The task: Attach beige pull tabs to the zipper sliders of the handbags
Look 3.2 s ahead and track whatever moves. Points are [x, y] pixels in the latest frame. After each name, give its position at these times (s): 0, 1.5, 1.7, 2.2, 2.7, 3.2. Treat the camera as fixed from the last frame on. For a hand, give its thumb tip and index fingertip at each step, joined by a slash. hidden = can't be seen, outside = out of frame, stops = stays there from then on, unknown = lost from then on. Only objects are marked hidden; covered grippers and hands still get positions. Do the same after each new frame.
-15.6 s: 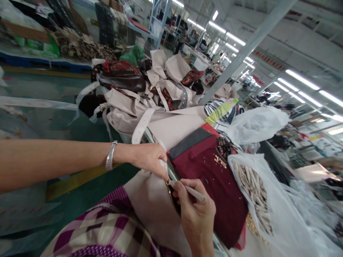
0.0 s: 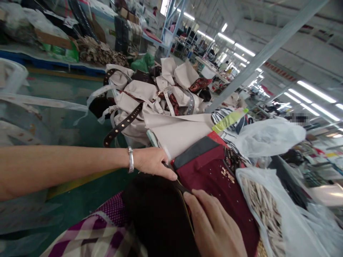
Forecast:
dark brown handbag: [158, 218] [160, 216] [160, 216] [163, 218] [174, 227] [192, 227]
right hand: [196, 212]/[184, 196] [210, 213]/[194, 201] [208, 213]/[193, 202] outside/[208, 254] [198, 224]/[194, 234] [234, 231]/[230, 224]

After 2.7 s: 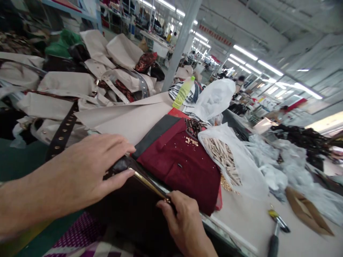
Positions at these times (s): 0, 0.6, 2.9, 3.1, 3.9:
dark brown handbag: [131, 218] [164, 201] hidden hidden [126, 225]
small hammer: [276, 233] [276, 233] [271, 223] [272, 233] [272, 233]
left hand: [132, 169]/[134, 159] [174, 183]/[183, 172] unknown
right hand: [162, 198]/[163, 207] [200, 183]/[198, 180] [262, 216]/[264, 215] [235, 192]/[233, 192] [189, 179]/[190, 186]

